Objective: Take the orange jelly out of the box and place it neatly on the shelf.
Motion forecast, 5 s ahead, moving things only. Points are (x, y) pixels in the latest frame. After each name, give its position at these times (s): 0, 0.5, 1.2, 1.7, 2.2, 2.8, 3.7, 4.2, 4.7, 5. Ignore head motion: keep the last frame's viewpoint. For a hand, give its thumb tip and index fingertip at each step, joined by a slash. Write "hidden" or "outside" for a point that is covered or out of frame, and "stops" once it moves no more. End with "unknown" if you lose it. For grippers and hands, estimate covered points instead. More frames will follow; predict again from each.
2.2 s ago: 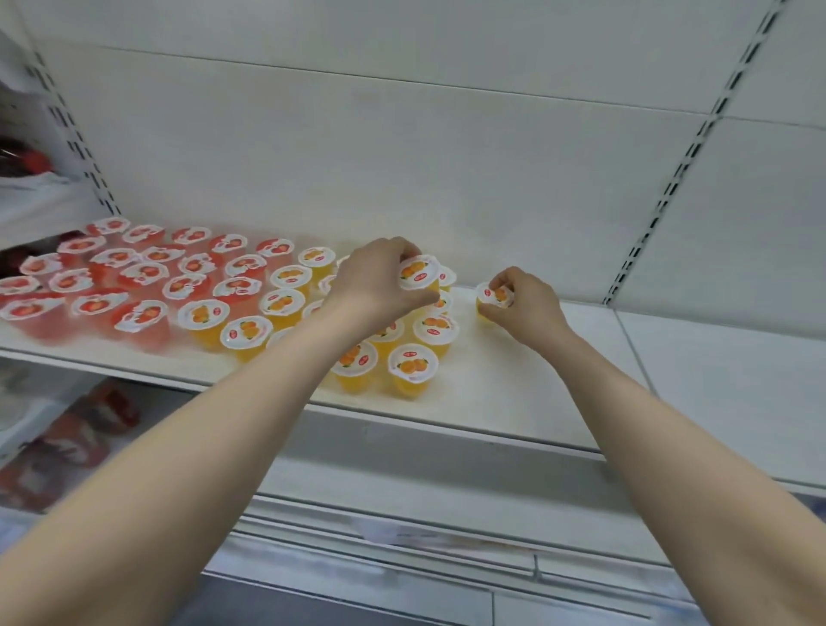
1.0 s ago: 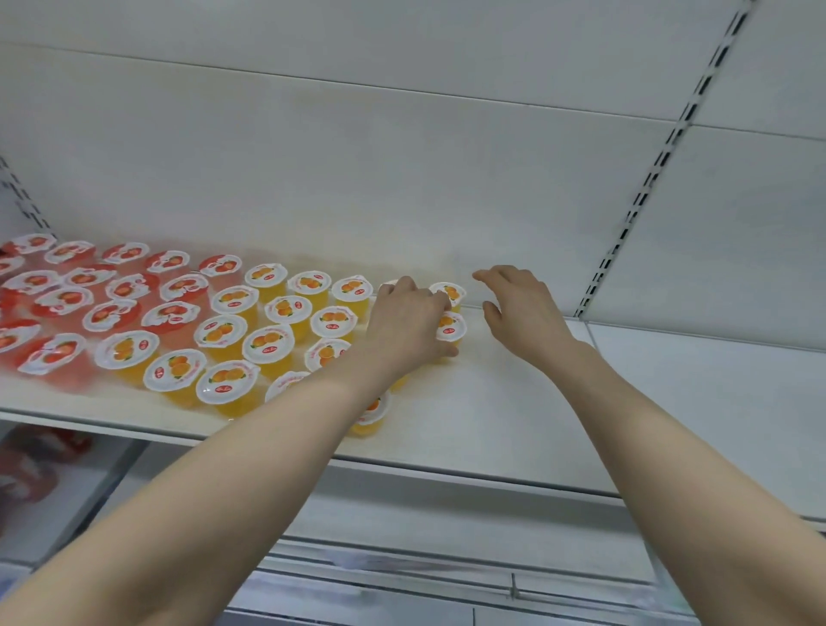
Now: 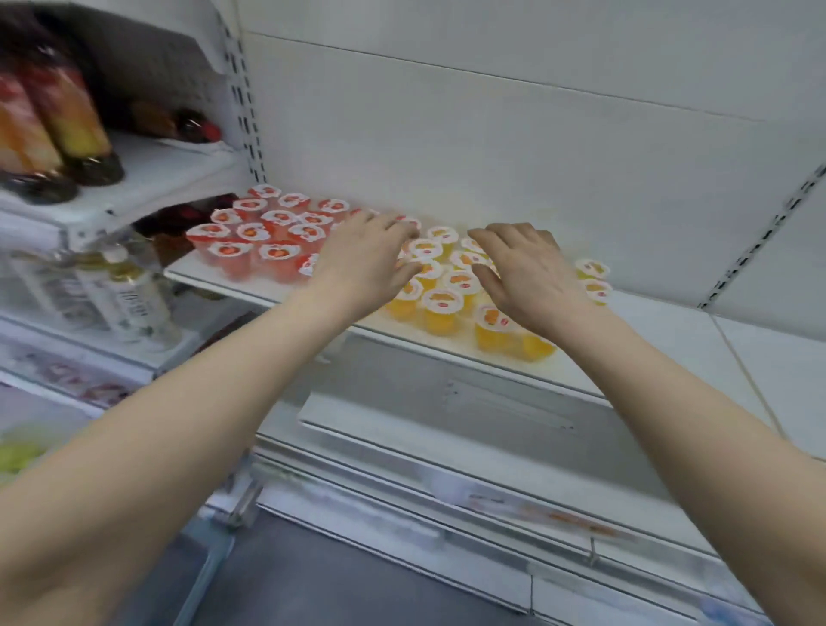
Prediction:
orange jelly cup: hidden outside outside outside outside outside (125, 407) (439, 371) (596, 327) (610, 331)
orange jelly cup: hidden hidden outside outside outside outside (27, 388) (331, 327) (472, 267) (506, 263)
left hand: (421, 262)/(412, 231) (5, 424)/outside outside outside outside outside (24, 425)/(55, 358) (335, 363)/(343, 302) (484, 288)/(481, 240) (516, 284)/(511, 244)
right hand: (479, 268)/(479, 237) (99, 387)/(118, 347) outside outside outside outside (117, 412)/(170, 375) (420, 377)/(458, 348) (578, 332)/(603, 308) (596, 333)/(616, 320)

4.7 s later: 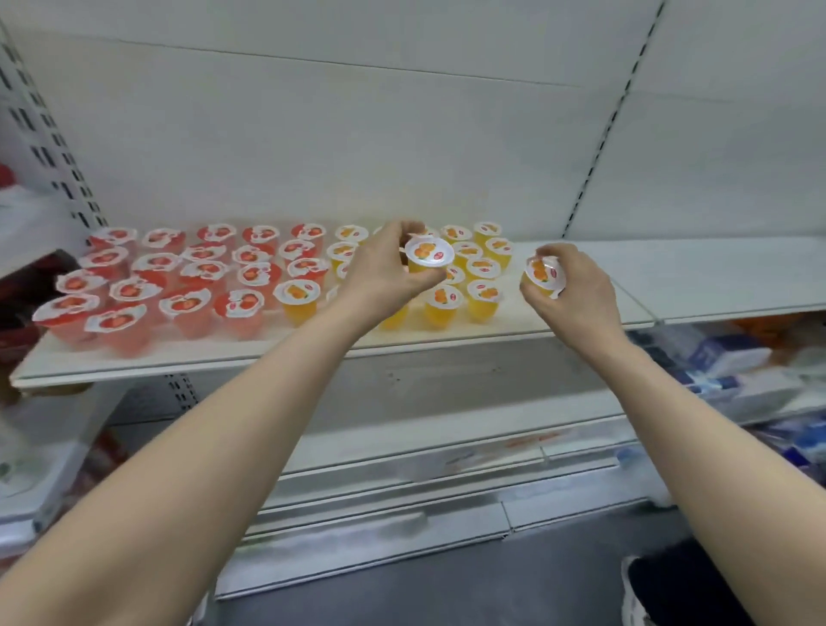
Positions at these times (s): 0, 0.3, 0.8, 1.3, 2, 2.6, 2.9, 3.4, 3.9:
orange jelly cup: (543, 276) (540, 276) (524, 267) (528, 266) (529, 261) (529, 261) (529, 261) hidden hidden
orange jelly cup: (427, 256) (444, 244) (464, 230) (510, 247) (525, 289) stops
left hand: (447, 272)/(425, 229) (462, 260)/(441, 225) (487, 239)/(460, 211) (536, 257)/(508, 234) (551, 293)/(519, 270) (525, 262)/(497, 248) (453, 253)/(428, 235) (73, 421)/(35, 392) outside
right hand: (526, 285)/(536, 259) (526, 282)/(535, 266) (509, 277)/(516, 263) (526, 282)/(513, 253) (554, 256)/(543, 228) (541, 242)/(530, 214) (505, 245)/(493, 219) (222, 358)/(207, 312) outside

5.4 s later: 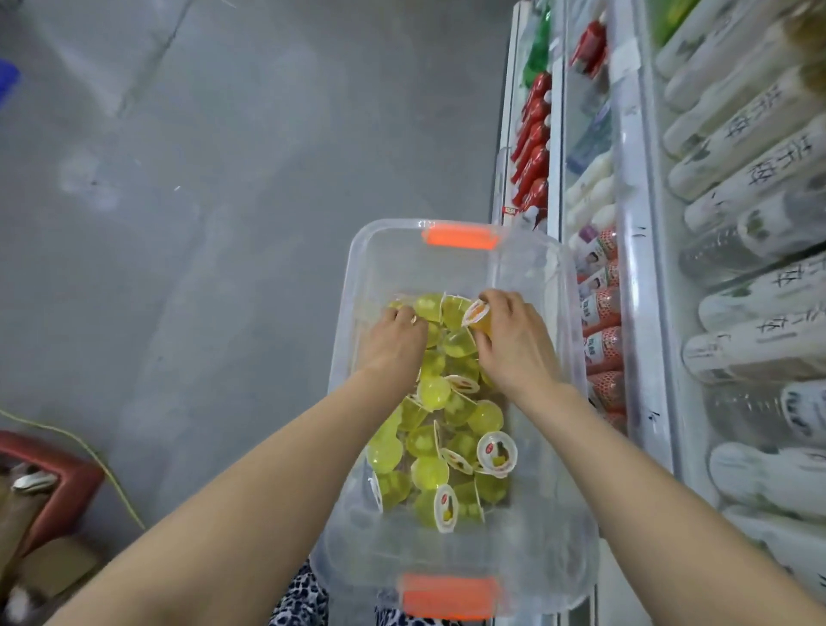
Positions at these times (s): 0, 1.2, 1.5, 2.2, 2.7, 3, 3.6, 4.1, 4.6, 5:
orange jelly cup: (479, 316) (528, 358) (585, 507) hidden hidden hidden hidden hidden hidden hidden
orange jelly cup: hidden (462, 365) (465, 415) hidden hidden hidden hidden hidden hidden hidden
left hand: (400, 353)/(415, 322) (445, 384)/(458, 340) (457, 446)/(482, 391) unknown
right hand: (478, 332)/(483, 303) (509, 365)/(536, 335) (557, 486)/(606, 468) unknown

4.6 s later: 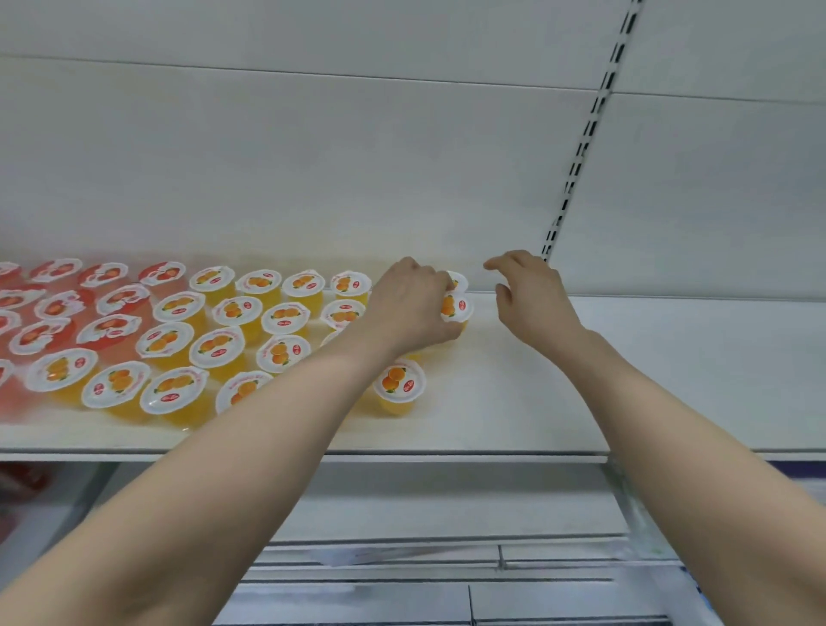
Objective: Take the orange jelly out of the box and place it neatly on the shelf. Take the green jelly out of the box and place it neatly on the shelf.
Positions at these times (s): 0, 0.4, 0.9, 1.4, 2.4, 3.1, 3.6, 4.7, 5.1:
orange jelly cup: (454, 311) (457, 313) (430, 324) stops
left hand: (459, 320)/(445, 289) (460, 317)/(450, 293) (422, 291)/(411, 264) (218, 330)/(208, 291) outside outside outside outside outside
right hand: (508, 289)/(491, 265) (510, 292)/(498, 257) (480, 287)/(478, 255) (316, 321)/(319, 280) outside outside outside outside outside

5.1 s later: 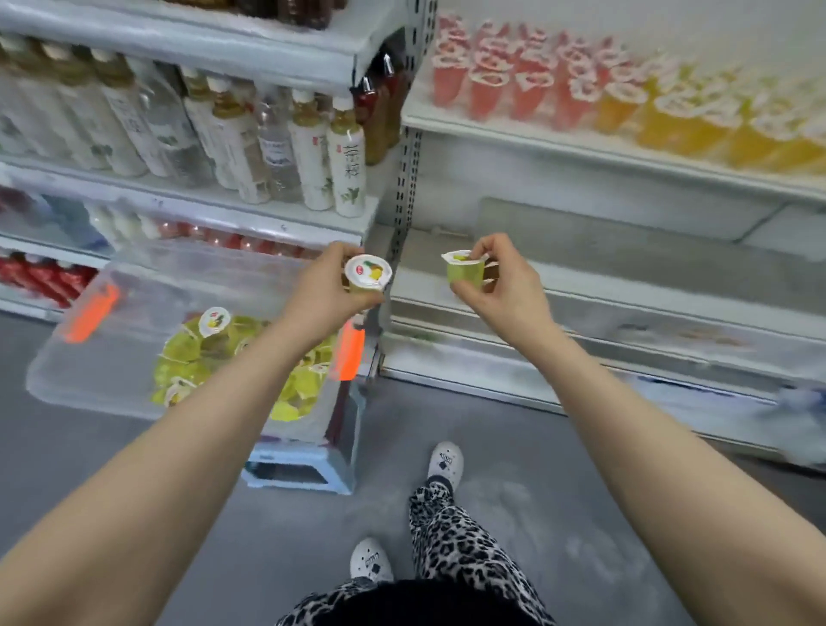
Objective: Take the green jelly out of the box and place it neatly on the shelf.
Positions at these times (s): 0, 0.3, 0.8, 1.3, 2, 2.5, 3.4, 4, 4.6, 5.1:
green jelly cup: (465, 267) (652, 276) outside outside outside stops
green jelly cup: (366, 275) (533, 262) outside outside outside outside outside stops
left hand: (382, 301)/(363, 258) (551, 292)/(537, 248) outside outside outside outside outside (614, 178)/(576, 134) (279, 346)/(239, 332) (195, 356)/(168, 344)
right hand: (453, 283)/(474, 262) (637, 291)/(669, 275) outside outside outside outside outside (665, 159)/(638, 120) (354, 295)/(327, 273) (285, 320)/(252, 326)

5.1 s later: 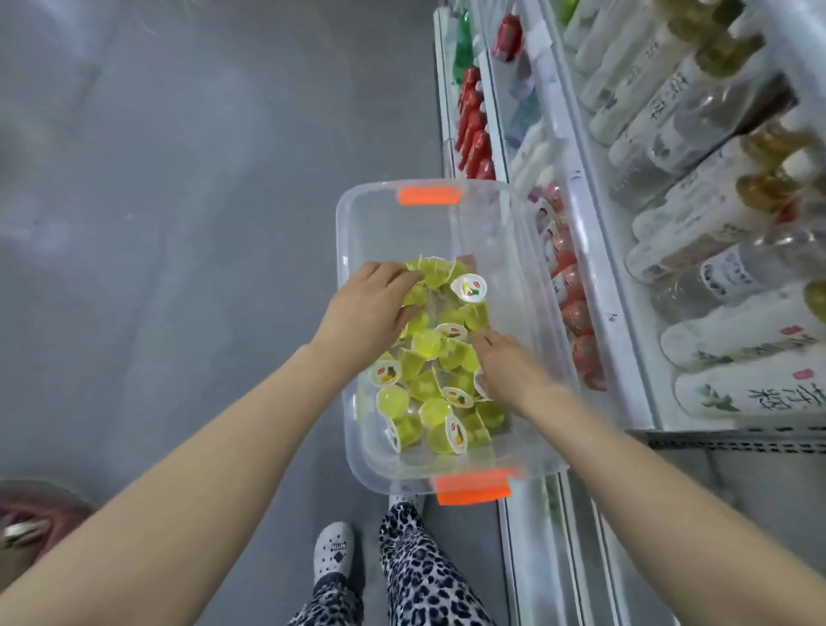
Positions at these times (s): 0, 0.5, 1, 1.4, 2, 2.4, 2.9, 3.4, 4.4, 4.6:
green jelly cup: (483, 383) (480, 382) (469, 373) (462, 367) (560, 375) (785, 607) hidden hidden hidden hidden
green jelly cup: (469, 289) (469, 289) (477, 291) (472, 286) (492, 282) (660, 435) hidden hidden hidden hidden
left hand: (409, 312)/(412, 281) (406, 313)/(414, 280) (454, 295)/(486, 283) (457, 296)/(474, 271) (483, 306)/(510, 268) (637, 479)/(687, 426) unknown
right hand: (492, 369)/(473, 333) (491, 352)/(470, 338) (482, 383)/(482, 336) (452, 369)/(470, 336) (526, 383)/(565, 368) (728, 594)/outside unknown

